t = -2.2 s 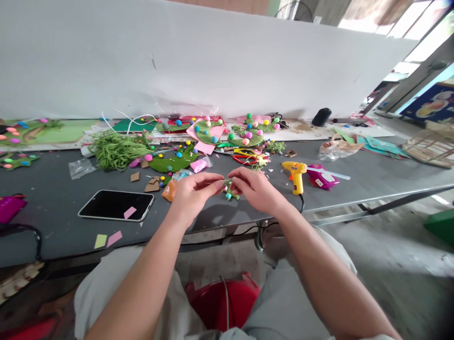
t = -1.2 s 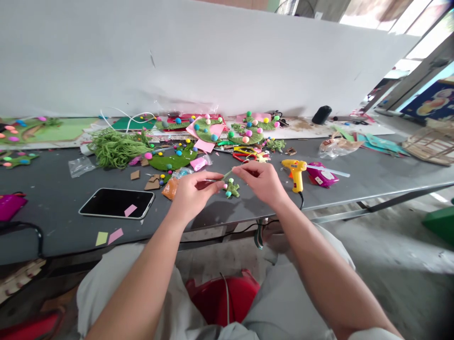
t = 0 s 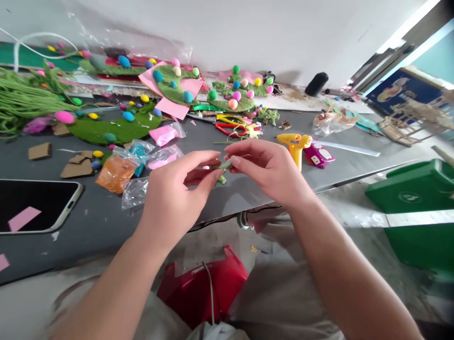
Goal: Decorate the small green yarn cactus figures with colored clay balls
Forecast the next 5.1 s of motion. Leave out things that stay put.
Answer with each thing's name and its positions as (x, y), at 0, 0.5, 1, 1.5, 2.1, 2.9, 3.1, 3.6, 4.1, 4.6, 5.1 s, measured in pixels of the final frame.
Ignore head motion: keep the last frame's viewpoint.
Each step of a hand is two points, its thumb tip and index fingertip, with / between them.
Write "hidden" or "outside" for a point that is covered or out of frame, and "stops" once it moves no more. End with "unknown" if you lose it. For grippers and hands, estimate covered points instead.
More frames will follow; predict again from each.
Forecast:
gray-green clay ball: (226, 164) (236, 161) (230, 166) (229, 165) (232, 163) (232, 163) (234, 160) (237, 158) (228, 165) (225, 167) (222, 170)
left hand: (223, 173)/(223, 157) (223, 175)/(229, 165) (226, 175)/(232, 167) (224, 173)/(230, 167) (226, 174)/(231, 166) (225, 174)/(231, 167) (226, 174)/(232, 166) (225, 175)/(229, 164) (227, 175)/(227, 160) stops
right hand: (231, 159)/(224, 155) (251, 146)/(246, 153) (235, 162)/(231, 169) (231, 161)/(235, 171) (232, 157)/(230, 162) (231, 156)/(233, 166) (232, 158)/(229, 155) (237, 151)/(234, 156) (237, 153)/(237, 151) (232, 156)/(229, 153) (228, 160)/(223, 159)

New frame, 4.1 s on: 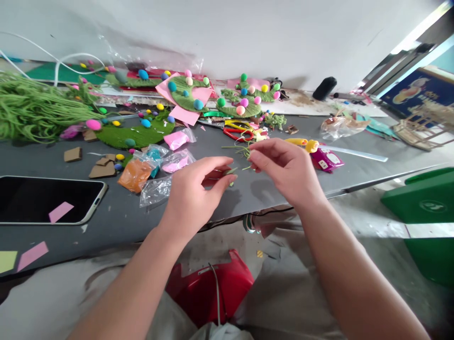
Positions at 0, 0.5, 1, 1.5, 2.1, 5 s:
gray-green clay ball: (236, 168) (233, 170) (230, 173) (227, 168) hidden (210, 192)
left hand: (234, 177)/(235, 163) (234, 177)/(234, 163) (234, 177)/(234, 162) (230, 174)/(233, 165) (227, 169)/(231, 164) (202, 154)/(225, 153)
right hand: (245, 157)/(245, 155) (240, 160)/(237, 157) (236, 163)/(231, 162) (258, 144)/(252, 149) (264, 143)/(264, 150) (217, 144)/(184, 121)

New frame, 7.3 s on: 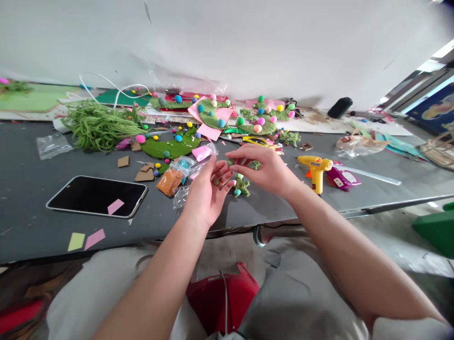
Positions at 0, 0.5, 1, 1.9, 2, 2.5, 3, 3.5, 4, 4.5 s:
gray-green clay ball: (218, 177) (239, 168) (235, 167) hidden hidden hidden hidden (247, 160) (242, 170) (253, 179)
small gray-green clay lump: (230, 162) (241, 168) (239, 164) (235, 160) stops
clear bag with a little pink clay: (196, 172) (196, 172) (196, 172) (203, 156) (203, 155) (206, 147) (205, 145) (210, 152) (219, 164) (219, 164)
left hand: (218, 156)/(224, 163) (237, 166)/(236, 165) (236, 165)/(232, 166) (214, 157)/(217, 153) (220, 160)/(220, 152) (216, 163)/(219, 159) (213, 156)/(216, 156) (248, 155)/(245, 156) (245, 162)/(248, 167) (257, 174)/(254, 176)
right hand: (232, 165)/(225, 158) (241, 172)/(238, 170) (254, 155)/(258, 170) (251, 168)/(247, 168) (249, 170)/(247, 172) (245, 176)/(248, 178) (244, 176)/(243, 178) (251, 163)/(252, 164) (247, 180)/(240, 169) (249, 186)/(242, 171)

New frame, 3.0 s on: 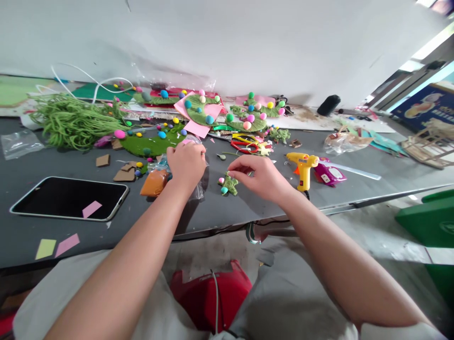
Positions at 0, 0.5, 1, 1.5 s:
gray-green clay ball: hidden (232, 157) (226, 167) (236, 177)
clear bag with a little pink clay: (192, 143) (195, 150) (201, 162) (201, 162)
left hand: (200, 154)/(204, 154) (232, 152)/(231, 153) (228, 160)/(232, 165) (239, 171)/(239, 174)
right hand: (230, 174)/(229, 176) (236, 160)/(237, 161) (231, 178)/(223, 167) (233, 184)/(225, 169)

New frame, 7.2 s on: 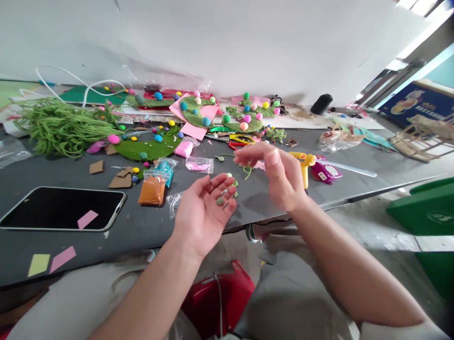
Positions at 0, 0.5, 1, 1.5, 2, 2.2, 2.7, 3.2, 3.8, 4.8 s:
gray-green clay ball: (220, 201) (205, 176) hidden hidden hidden hidden hidden hidden hidden hidden
yellow hot glue gun: (304, 162) (304, 162) (304, 162) (268, 189) (264, 190) (264, 190) (265, 190) (282, 185) (293, 177) (291, 177)
left hand: (213, 179)/(223, 175) (225, 179)/(230, 170) (204, 188)/(211, 189) (201, 191)/(212, 191) (201, 191)/(214, 191) (202, 195)/(218, 191) (209, 189)/(218, 187) (217, 190)/(223, 188) (237, 179)/(242, 176) (236, 185)/(239, 174)

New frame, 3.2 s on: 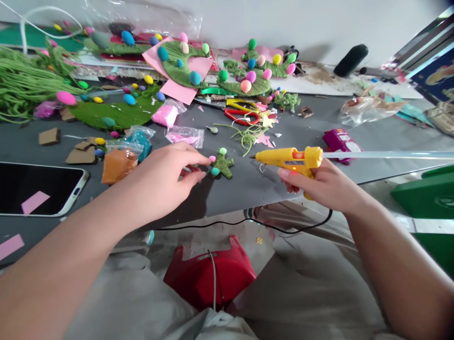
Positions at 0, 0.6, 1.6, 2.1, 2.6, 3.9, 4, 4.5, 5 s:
yellow hot glue gun: (296, 161) (310, 151) (306, 152) (306, 151) (310, 150) (329, 128) stops
left hand: (203, 169)/(212, 165) (230, 154)/(238, 150) (230, 163)/(235, 149) (227, 182)/(230, 159) (226, 183)/(233, 156) (216, 178)/(216, 151) (216, 181)/(217, 151) (168, 133)/(186, 130) (122, 80)/(175, 81)
right hand: (279, 171)/(290, 186) (285, 159)/(289, 175) (283, 161)/(286, 175) (284, 161)/(286, 175) (290, 157)/(287, 168) (275, 170)/(297, 186) (255, 173)/(279, 187) (210, 120)/(232, 152) (35, 154)/(92, 89)

